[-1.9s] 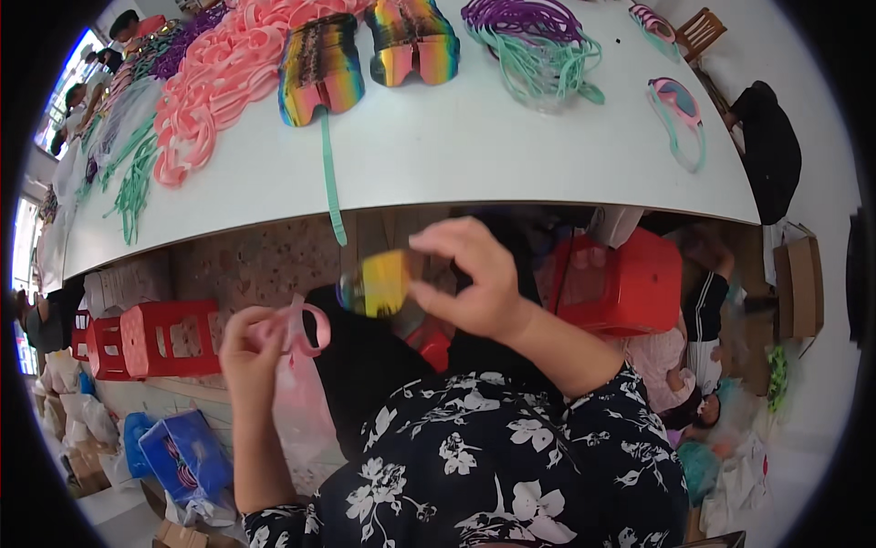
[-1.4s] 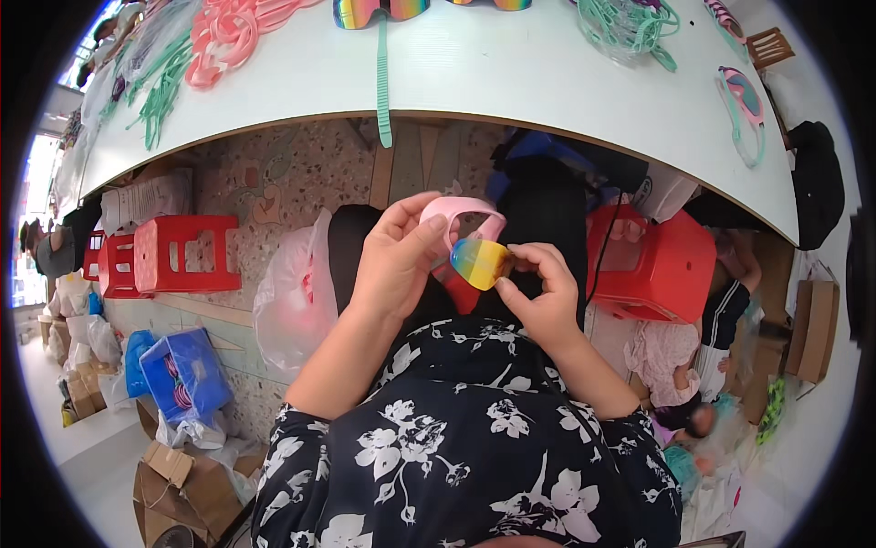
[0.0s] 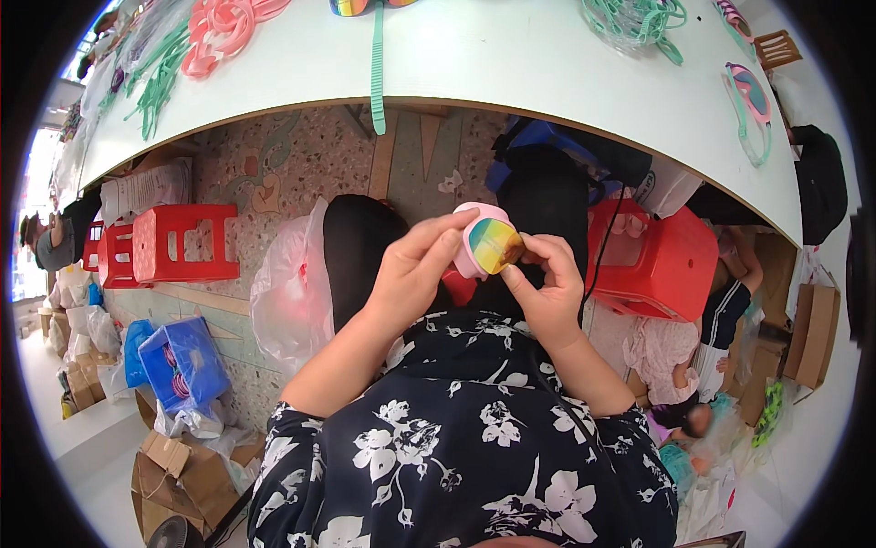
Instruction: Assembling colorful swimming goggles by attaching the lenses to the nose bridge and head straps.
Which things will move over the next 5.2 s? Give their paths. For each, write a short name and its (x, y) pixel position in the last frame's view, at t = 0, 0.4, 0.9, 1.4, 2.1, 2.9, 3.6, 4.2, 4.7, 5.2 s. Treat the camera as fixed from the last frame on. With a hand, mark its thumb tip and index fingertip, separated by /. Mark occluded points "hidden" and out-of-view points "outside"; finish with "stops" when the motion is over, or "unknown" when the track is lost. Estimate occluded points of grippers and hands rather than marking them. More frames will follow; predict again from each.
rainbow mirrored goggle lens: (501, 248) (488, 259) (471, 266) (468, 270) (468, 278) (464, 291) (461, 278) (454, 277) (453, 274) (469, 276)
pink silicone goggle gasket: (474, 238) (467, 255) (453, 259) (446, 267) (451, 273) (456, 289) (458, 284) (452, 283) (452, 281) (469, 282)
left hand: (458, 235)/(472, 214) (469, 278)/(465, 227) (453, 280)/(456, 235) (469, 309)/(469, 243) (468, 313)/(475, 249) (455, 334)/(460, 261) (453, 314)/(451, 247) (447, 318)/(445, 245) (443, 315)/(443, 246) (449, 305)/(459, 244)
right hand: (505, 271)/(521, 237) (500, 277)/(510, 246) (483, 284)/(494, 254) (481, 293)/(488, 261) (482, 295)/(489, 263) (497, 286)/(503, 251) (483, 311)/(485, 260) (472, 326)/(480, 262) (473, 326)/(484, 268) (487, 323)/(493, 267)

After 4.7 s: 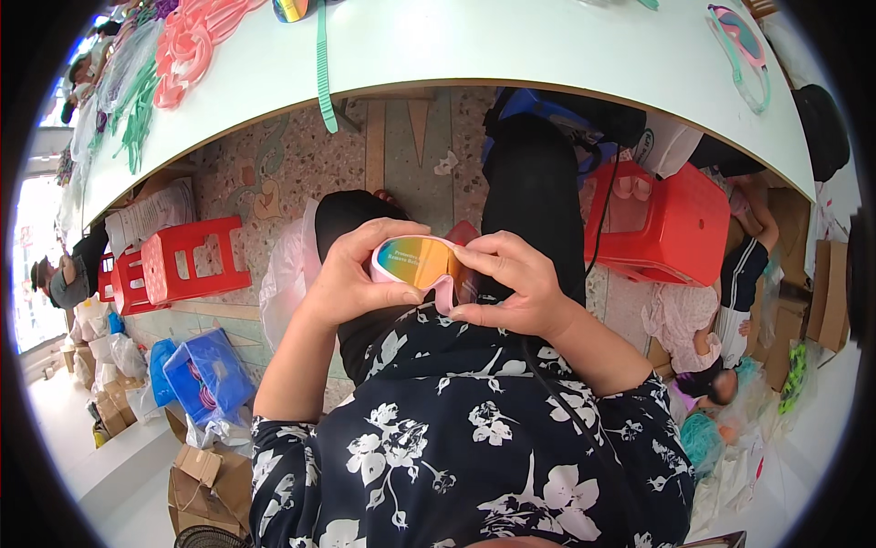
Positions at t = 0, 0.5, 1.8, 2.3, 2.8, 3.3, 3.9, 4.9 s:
rainbow mirrored goggle lens: (430, 263) (445, 263) (467, 274) (455, 267) (459, 257) (463, 252) (465, 257) (460, 234)
pink silicone goggle gasket: (430, 270) (446, 270) (465, 279) (455, 276) (458, 265) (465, 261) (467, 266) (467, 243)
left hand: (422, 306)/(419, 234) (427, 295)/(430, 231) (449, 288)/(437, 246) (429, 275)/(420, 242) (427, 266)/(418, 235) (435, 260)/(425, 233) (440, 267)/(427, 238) (449, 254)/(422, 225)
right hand: (458, 314)/(459, 253) (472, 310)/(469, 251) (521, 244)/(481, 242) (527, 261)/(496, 255) (521, 252)/(505, 244) (524, 251)/(512, 244) (529, 252)/(517, 245) (516, 259)/(506, 214)

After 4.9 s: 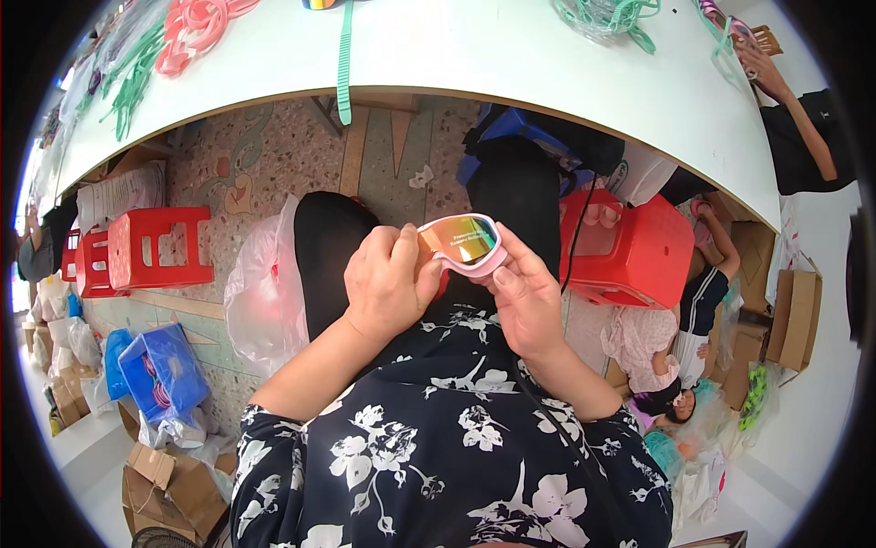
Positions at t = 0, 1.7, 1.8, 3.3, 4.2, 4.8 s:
rainbow mirrored goggle lens: (452, 240) (434, 275) (435, 275) (444, 264) (453, 221) (472, 239)
pink silicone goggle gasket: (457, 249) (435, 279) (435, 279) (445, 270) (458, 232) (474, 250)
left hand: (438, 259)/(415, 228) (418, 295)/(396, 247) (418, 295)/(396, 248) (420, 277)/(403, 242) (444, 243)/(419, 214) (469, 271)/(435, 234)
right hand: (504, 267)/(495, 225) (497, 257)/(489, 259) (497, 256)/(488, 259) (511, 257)/(494, 251) (471, 294)/(491, 222) (493, 257)/(480, 234)

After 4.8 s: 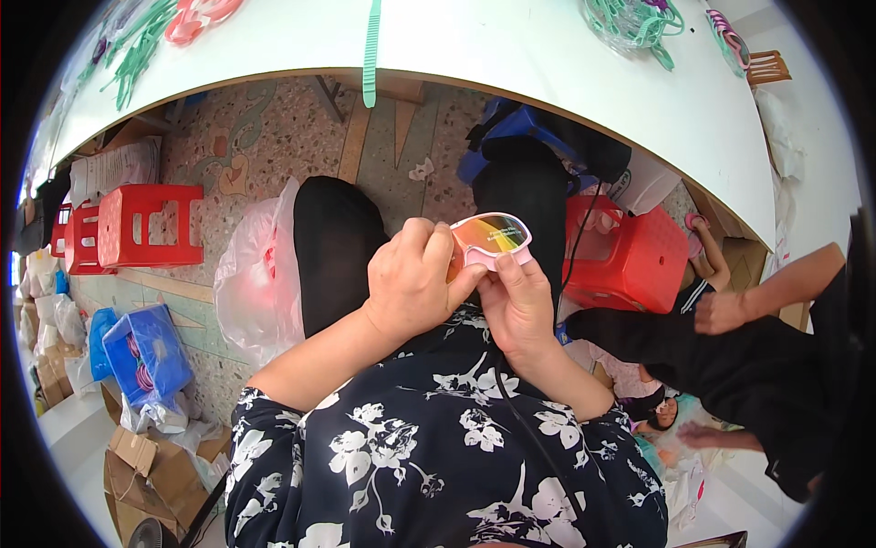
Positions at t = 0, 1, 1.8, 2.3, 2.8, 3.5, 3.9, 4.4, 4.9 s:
rainbow mirrored goggle lens: (485, 236) (494, 247) (474, 243) (459, 218) (446, 214) (442, 208) (442, 190) (426, 201) (416, 201)
pink silicone goggle gasket: (486, 247) (497, 255) (474, 252) (457, 226) (442, 218) (433, 216) (428, 199) (412, 210) (402, 211)
left hand: (479, 267)/(447, 227) (497, 288)/(458, 231) (468, 260)/(447, 233) (457, 240)/(433, 210) (439, 224)/(432, 195) (388, 173)/(405, 184) (446, 199)/(454, 188) (428, 209)/(435, 205) (424, 212)/(431, 207)
right hand: (505, 254)/(492, 231) (484, 262)/(493, 238) (483, 285)/(484, 219) (458, 234)/(463, 198) (446, 230)/(450, 198) (445, 227)/(461, 200) (444, 226)/(465, 190) outside outside

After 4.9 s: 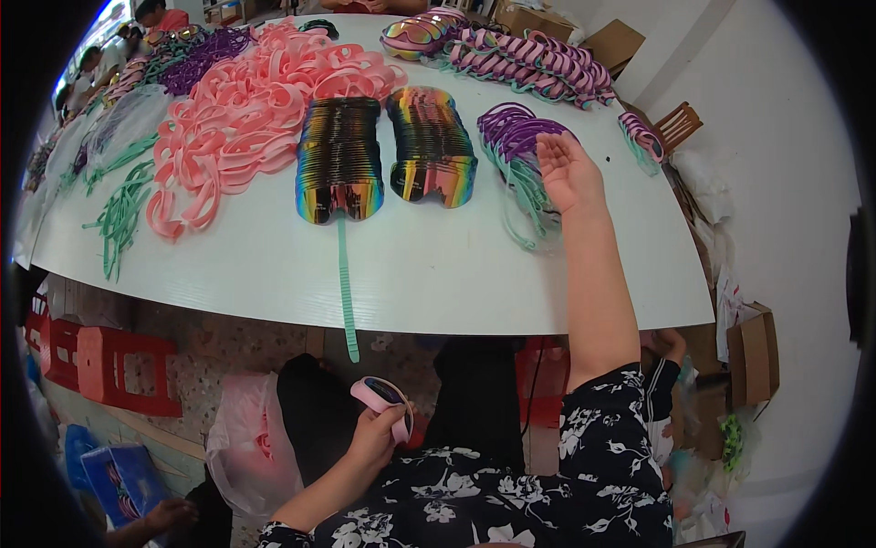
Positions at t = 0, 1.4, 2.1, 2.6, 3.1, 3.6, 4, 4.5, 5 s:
rainbow mirrored goggle lens: (391, 397) (449, 416) (445, 429) (429, 404) (482, 436) (474, 438) (484, 443) stops
pink silicone goggle gasket: (382, 407) (436, 428) (429, 438) (421, 417) (479, 437) (473, 440) (483, 445) stops
purple goggle frame with teal strap: hidden (471, 421) (448, 435) (437, 411) (486, 438) (476, 436) (485, 441) stops
left hand: (400, 407)/(404, 400) (461, 435)/(463, 420) (456, 448)/(454, 425) (436, 415)/(439, 400) (474, 426)/(465, 396) (479, 421)/(474, 401) (479, 431)/(482, 409) (480, 437)/(480, 420) (471, 434)/(470, 429)
right hand: (563, 133)/(554, 136) (497, 434)/(490, 423) (470, 431)/(458, 422) (458, 434)/(454, 429) (498, 416)/(494, 407) (498, 421)/(506, 408) (505, 436)/(504, 427) (498, 438)/(494, 420) (493, 438)/(489, 420)

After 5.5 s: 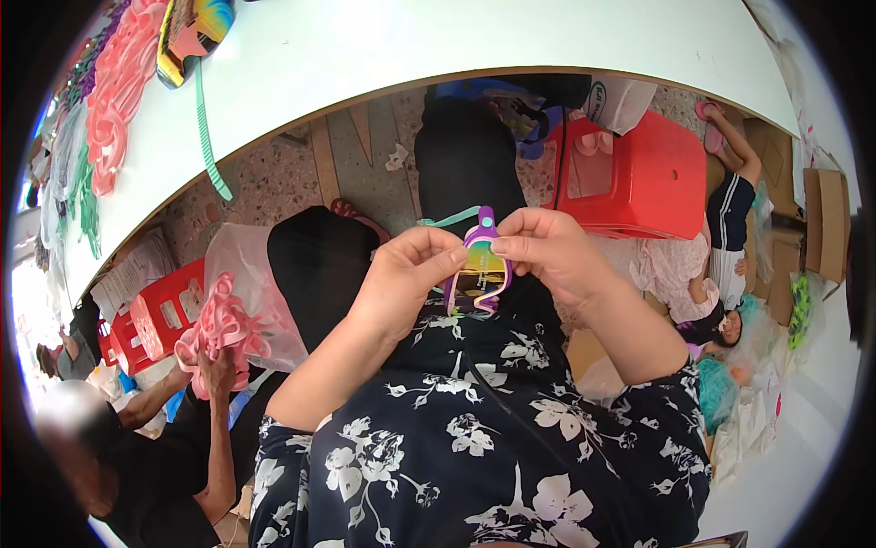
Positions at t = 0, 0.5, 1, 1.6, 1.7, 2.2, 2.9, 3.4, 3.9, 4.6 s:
rainbow mirrored goggle lens: (478, 277) (472, 260) (473, 249) (479, 255) (472, 238) (453, 244) (472, 276) (478, 283) (478, 281) (472, 272)
pink silicone goggle gasket: (478, 281) (473, 262) (473, 255) (478, 260) (470, 242) (450, 250) (470, 279) (477, 284) (476, 284) (470, 276)
purple goggle frame with teal strap: (478, 271) (471, 255) (474, 249) (477, 255) (469, 236) (450, 250) (471, 270) (479, 275) (478, 274) (471, 266)
left hand: (461, 250)/(463, 250) (455, 275)/(442, 267) (466, 259)/(445, 257) (467, 255)/(457, 240) (445, 246)/(432, 223) (406, 241)/(409, 232) (448, 262)/(449, 229) (466, 260)/(462, 252) (468, 257)/(459, 253) (452, 254)/(441, 256)
right hand: (495, 243)/(493, 241) (484, 273)/(497, 243) (490, 263)/(500, 217) (505, 256)/(470, 222) (507, 251)/(481, 199) (451, 292)/(485, 226) (482, 239)/(483, 237) (485, 269)/(477, 255) (482, 257)/(492, 248) (476, 288)/(483, 235)

